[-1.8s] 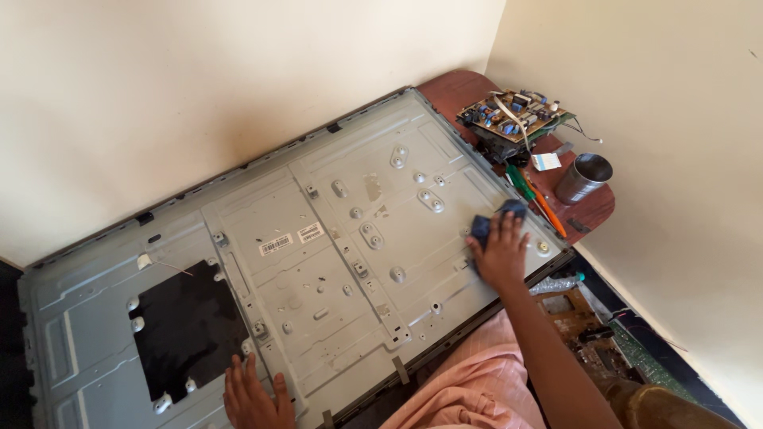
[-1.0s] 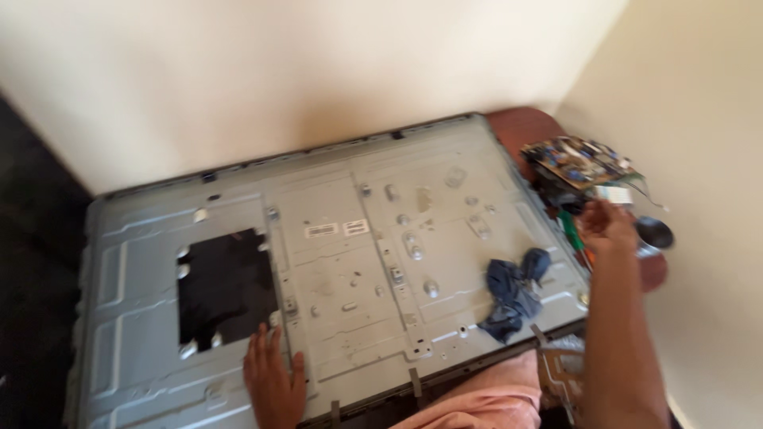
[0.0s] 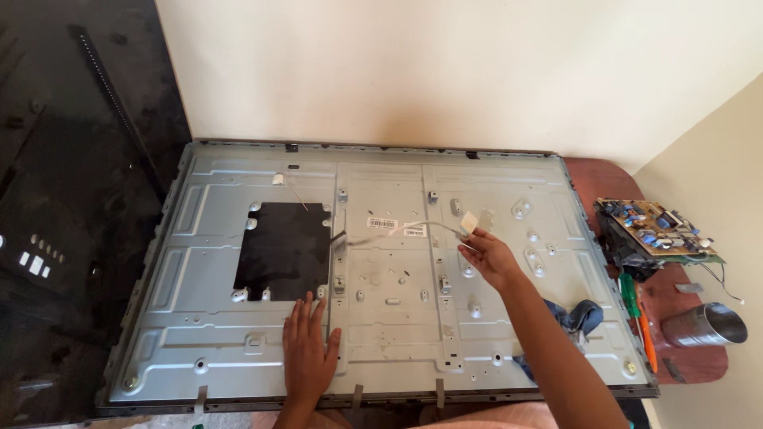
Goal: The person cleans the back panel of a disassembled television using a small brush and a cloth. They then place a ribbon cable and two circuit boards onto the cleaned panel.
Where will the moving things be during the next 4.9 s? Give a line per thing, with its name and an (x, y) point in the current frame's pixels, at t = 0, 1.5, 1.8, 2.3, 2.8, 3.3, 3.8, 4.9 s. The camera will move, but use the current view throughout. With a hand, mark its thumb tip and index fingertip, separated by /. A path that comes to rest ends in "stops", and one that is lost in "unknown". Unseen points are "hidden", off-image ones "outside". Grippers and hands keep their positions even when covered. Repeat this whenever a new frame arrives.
white ribbon cable: (405, 226) (401, 238) (398, 235) (401, 236) (409, 247) (407, 253) stops
right hand: (473, 236)/(467, 229) (382, 269)/(394, 240) (384, 260)/(391, 235) (335, 242)/(340, 223) (361, 217)/(356, 212) (375, 222)/(371, 214) (485, 285)/(485, 266) (477, 279)/(463, 263)

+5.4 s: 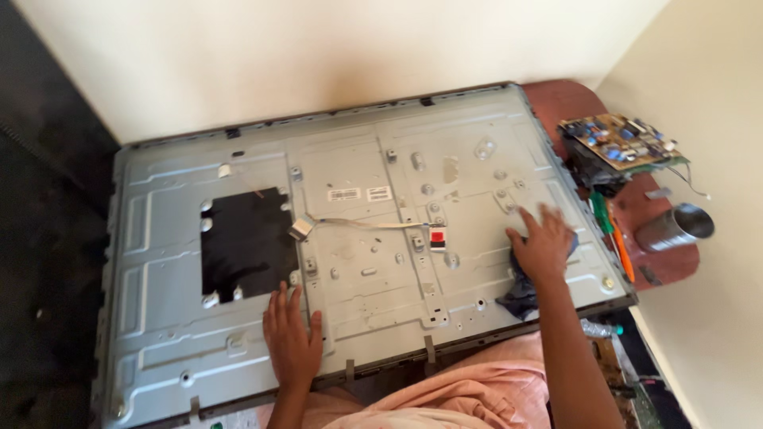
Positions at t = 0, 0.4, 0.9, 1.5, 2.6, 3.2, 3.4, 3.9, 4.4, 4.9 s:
dark blue cloth: (533, 274) (512, 279) (514, 248) (515, 276) stops
brown power circuit board: (618, 141) (618, 141) (618, 141) (618, 141) (616, 140) (626, 139) (617, 133) (408, 200) (366, 234) (295, 231)
green circuit board with black bracket: (647, 166) (647, 166) (647, 166) (647, 166) (657, 158) (669, 161) (665, 155) (461, 205) (420, 230) (447, 211)
left hand: (316, 311)/(296, 286) (317, 309)/(298, 284) (313, 310)/(292, 286) (315, 312)/(295, 287) (314, 316)/(293, 289) (311, 317)/(291, 291) (312, 315)/(291, 288) (331, 233)/(334, 218) (320, 249)/(318, 233) (253, 254)/(246, 237)
right hand: (508, 233)/(520, 211) (487, 253)/(509, 232) (472, 235)/(483, 207) (620, 157)/(636, 167) (616, 162)/(622, 157) (639, 171)/(652, 162) (637, 181)/(647, 156) (474, 237)/(462, 200) (440, 259)/(430, 225) (491, 239)/(488, 199)

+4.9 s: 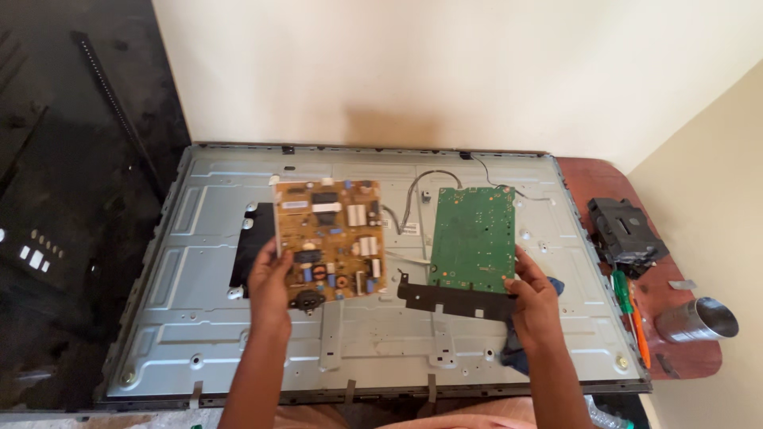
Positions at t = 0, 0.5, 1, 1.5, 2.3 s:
brown power circuit board: (329, 240) (292, 244) (265, 219) (310, 275) (271, 240)
green circuit board with black bracket: (472, 244) (491, 252) (493, 257) (500, 253) (493, 248)
left hand: (288, 252)/(285, 237) (250, 255)/(248, 242) (223, 248)/(221, 233) (307, 312)/(330, 296) (234, 245)/(228, 233)
right hand: (508, 283)/(511, 246) (534, 286)/(538, 255) (546, 287)/(556, 256) (552, 284)/(563, 253) (544, 278)/(552, 251)

